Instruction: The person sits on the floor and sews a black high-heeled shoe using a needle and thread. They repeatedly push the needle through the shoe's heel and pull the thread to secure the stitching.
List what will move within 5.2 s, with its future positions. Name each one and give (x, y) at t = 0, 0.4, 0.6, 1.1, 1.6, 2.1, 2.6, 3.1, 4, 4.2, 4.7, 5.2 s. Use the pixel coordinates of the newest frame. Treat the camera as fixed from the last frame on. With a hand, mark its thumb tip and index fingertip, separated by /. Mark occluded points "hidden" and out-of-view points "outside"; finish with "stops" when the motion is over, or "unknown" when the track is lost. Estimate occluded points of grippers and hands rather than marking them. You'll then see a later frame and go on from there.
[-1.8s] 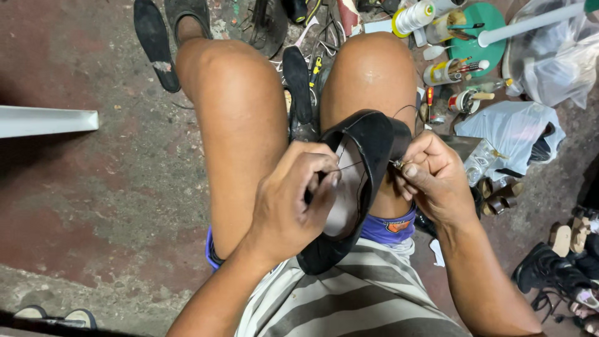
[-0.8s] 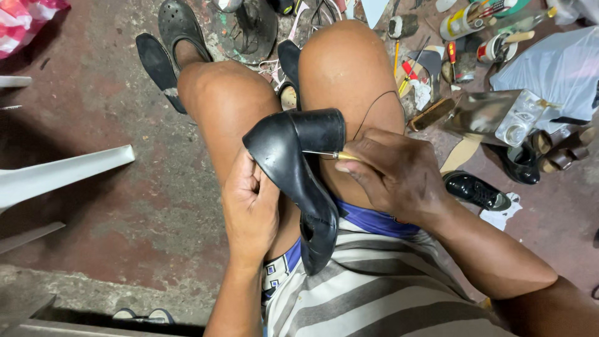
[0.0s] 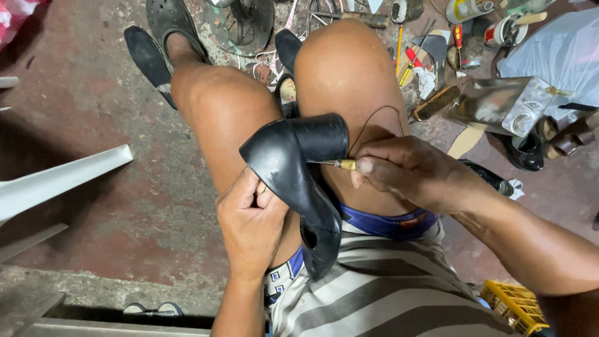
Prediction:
black high-heeled shoe: (296, 183) (290, 171) (292, 170) (294, 178) (293, 181) (295, 182) (291, 177) (288, 172) stops
wooden-handled sewing awl: (345, 165) (327, 150) (328, 149) (338, 163) (346, 166) (344, 160) (354, 160) (396, 166) (400, 173) (408, 171) (401, 143) (561, 78)
black sewing thread: (376, 111) (364, 98) (372, 86) (381, 104) (392, 103) (385, 97) (384, 101) (387, 99) (384, 99) (400, 95) (396, 101) (403, 111)
left hand: (290, 179)/(280, 174) (280, 158)/(273, 152) (285, 158)/(278, 146) (268, 163)/(275, 150) (276, 175)/(276, 173) (283, 189)/(282, 183) (309, 160)/(292, 171) (321, 163)/(278, 156) (338, 174)/(321, 153) (346, 164)/(346, 152) (302, 175)/(287, 164) (274, 178)/(262, 161)
right hand: (359, 169)/(362, 189) (337, 158)/(344, 174) (334, 156)/(340, 146) (347, 175)/(347, 164) (358, 176)/(359, 168) (359, 167)/(351, 170) (367, 160)/(365, 184) (414, 175)/(410, 171) (412, 184)/(413, 179) (419, 178)/(419, 178) (412, 154)/(399, 144) (534, 64)/(534, 67)

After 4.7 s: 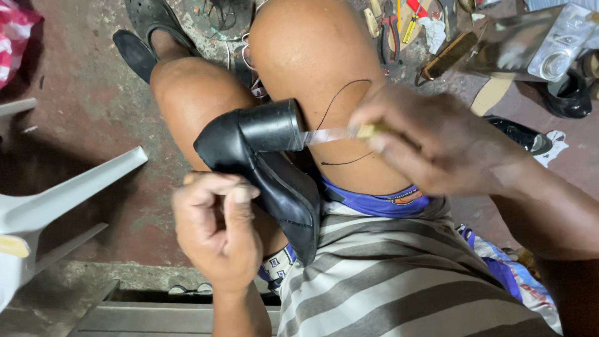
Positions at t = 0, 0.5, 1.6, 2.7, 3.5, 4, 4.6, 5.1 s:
black high-heeled shoe: (267, 170) (267, 170) (267, 170) (267, 170) (267, 170) (262, 175) (252, 174) (251, 175)
wooden-handled sewing awl: (367, 131) (559, 24) (367, 153) (529, 1) (326, 166) (305, 180) (282, 170) (311, 175)
black sewing thread: (343, 89) (350, 100) (317, 136) (325, 110) (305, 132) (320, 116) (328, 112) (317, 115)
left hand: (242, 186)/(223, 177) (209, 194)/(197, 178) (230, 168)/(229, 151) (310, 220)/(209, 120) (201, 195)/(160, 179) (224, 188)/(204, 172) (157, 197)/(165, 234) (198, 180)/(172, 174)
right hand: (379, 143)/(366, 131) (521, 11)/(524, 14) (343, 146)/(339, 124) outside (317, 175)/(305, 125) (270, 216)/(274, 136) (248, 206)/(250, 124) (289, 205)/(293, 103)

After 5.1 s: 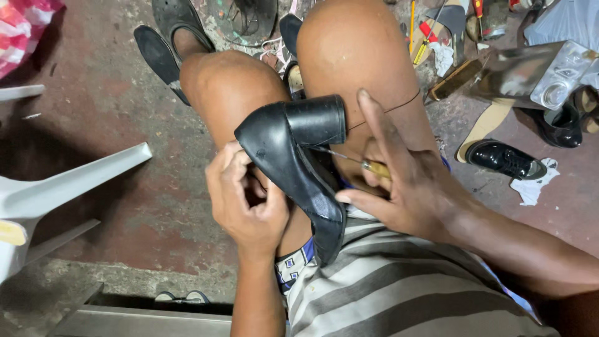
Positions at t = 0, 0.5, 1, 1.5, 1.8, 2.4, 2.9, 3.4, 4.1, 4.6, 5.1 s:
black high-heeled shoe: (297, 170) (297, 167) (297, 167) (297, 167) (297, 167) (297, 167) (300, 165) (299, 165) (299, 168) (294, 185) (293, 185)
wooden-handled sewing awl: (373, 168) (374, 142) (419, 119) (425, 119) (450, 101) (425, 92) (413, 97) (401, 79) (477, 142) (465, 102) (371, 181)
black sewing thread: (393, 109) (402, 108) (362, 138) (361, 141) (372, 140) (349, 146) (410, 84) (410, 78) (374, 149) (398, 130) (217, 154)
left hand: (262, 165)/(243, 155) (262, 158)/(260, 173) (244, 158)/(238, 160) (214, 175)/(228, 172) (260, 165)/(258, 161) (248, 170)/(246, 161) (284, 148)/(278, 131) (280, 143)/(270, 142) (330, 177)/(303, 155) (291, 192)/(269, 143) (298, 197)/(279, 161)
right hand: (345, 198)/(365, 97) (345, 160)/(358, 118) (388, 126)/(391, 131) (397, 130)/(397, 137) (443, 111)/(426, 129) (422, 93)/(413, 115) (402, 107)/(407, 134) (376, 81)/(392, 106) (458, 146)/(459, 172) (479, 119)/(470, 118) (358, 193)/(366, 170)

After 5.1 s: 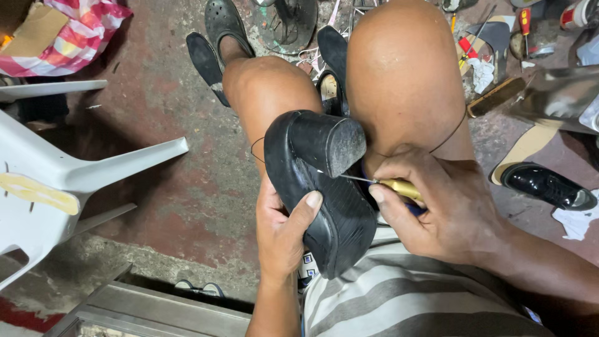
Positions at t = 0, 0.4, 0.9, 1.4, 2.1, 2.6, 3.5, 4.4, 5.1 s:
black high-heeled shoe: (314, 185) (310, 185) (305, 179) (306, 166) (311, 172) (314, 169) (316, 171) (343, 170) (319, 178)
wooden-handled sewing awl: (388, 184) (374, 181) (355, 170) (355, 147) (372, 154) (376, 158) (358, 154) (379, 153) (369, 160)
black sewing thread: (447, 139) (447, 139) (447, 139) (447, 139) (447, 139) (447, 139) (447, 139) (243, 189) (362, 173)
left hand: (316, 194)/(302, 159) (315, 194)/(302, 160) (320, 188)/(303, 168) (319, 176)/(306, 174) (327, 183)/(306, 172) (329, 180)/(305, 167) (331, 182)/(310, 170) (211, 194)/(218, 198) (290, 157)/(302, 157)
right hand: (375, 195)/(385, 173) (359, 184)/(372, 172) (358, 184)/(365, 171) (349, 165)/(366, 153) (386, 172)/(393, 151) (397, 175)/(390, 164) (362, 158)/(359, 160) (391, 158)/(378, 165) (383, 172)/(378, 150)

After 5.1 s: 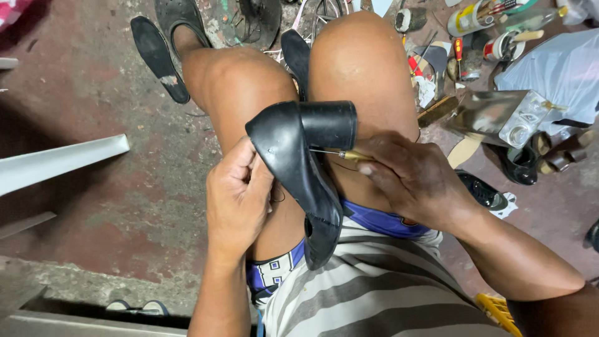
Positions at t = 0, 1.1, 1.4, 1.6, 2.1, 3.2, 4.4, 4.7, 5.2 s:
black high-heeled shoe: (299, 173) (303, 171) (302, 169) (305, 165) (304, 159) (306, 161) (296, 168) (294, 166) (289, 170)
wooden-handled sewing awl: (350, 155) (352, 156) (351, 156) (351, 159) (361, 158) (366, 178) (343, 179) (322, 170) (320, 173)
black sewing thread: (346, 168) (420, 131) (420, 130) (420, 129) (420, 133) (417, 141) (407, 151) stops
left hand: (273, 150)/(283, 151) (271, 164)/(269, 164) (325, 184)/(289, 175) (321, 153)/(296, 166) (317, 148)/(296, 160) (321, 154)/(300, 153) (308, 160)/(289, 161) (307, 158)/(287, 160) (299, 163)/(283, 166)
right hand: (363, 168)/(358, 146) (365, 167)/(354, 150) (368, 167)/(356, 163) (375, 157)/(365, 184) (387, 163)/(380, 166) (368, 198)/(351, 186) (335, 183)/(332, 172) (331, 179)/(326, 171) (326, 180)/(316, 184)

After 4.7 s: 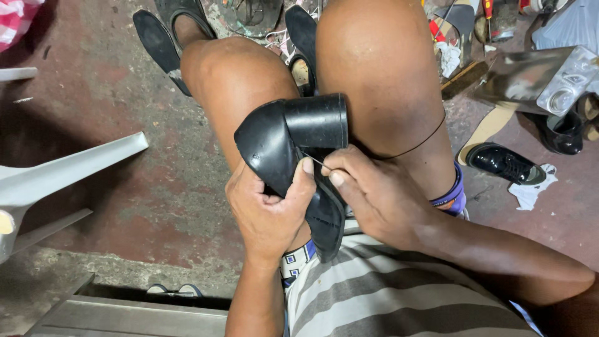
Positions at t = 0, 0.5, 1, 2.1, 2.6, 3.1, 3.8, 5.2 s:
black high-heeled shoe: (295, 168) (290, 172) (291, 176) (325, 232) (315, 222) (305, 228) (306, 227) (292, 207)
wooden-handled sewing awl: (328, 168) (325, 173) (333, 185) (310, 172) (285, 144) (279, 152) (253, 177) (268, 126)
left hand: (309, 159)/(288, 163) (301, 164)/(284, 168) (297, 171)/(285, 170) (326, 202)/(327, 174) (310, 208)/(320, 175) (297, 207)/(306, 176) (311, 207)/(314, 173) (285, 195)/(300, 152)
right hand: (337, 177)/(332, 169) (331, 180)/(322, 184) (341, 187)/(330, 203) (284, 211)/(325, 166) (235, 132)/(286, 135) (246, 140)/(257, 126) (230, 193)/(243, 176) (228, 94)/(242, 91)

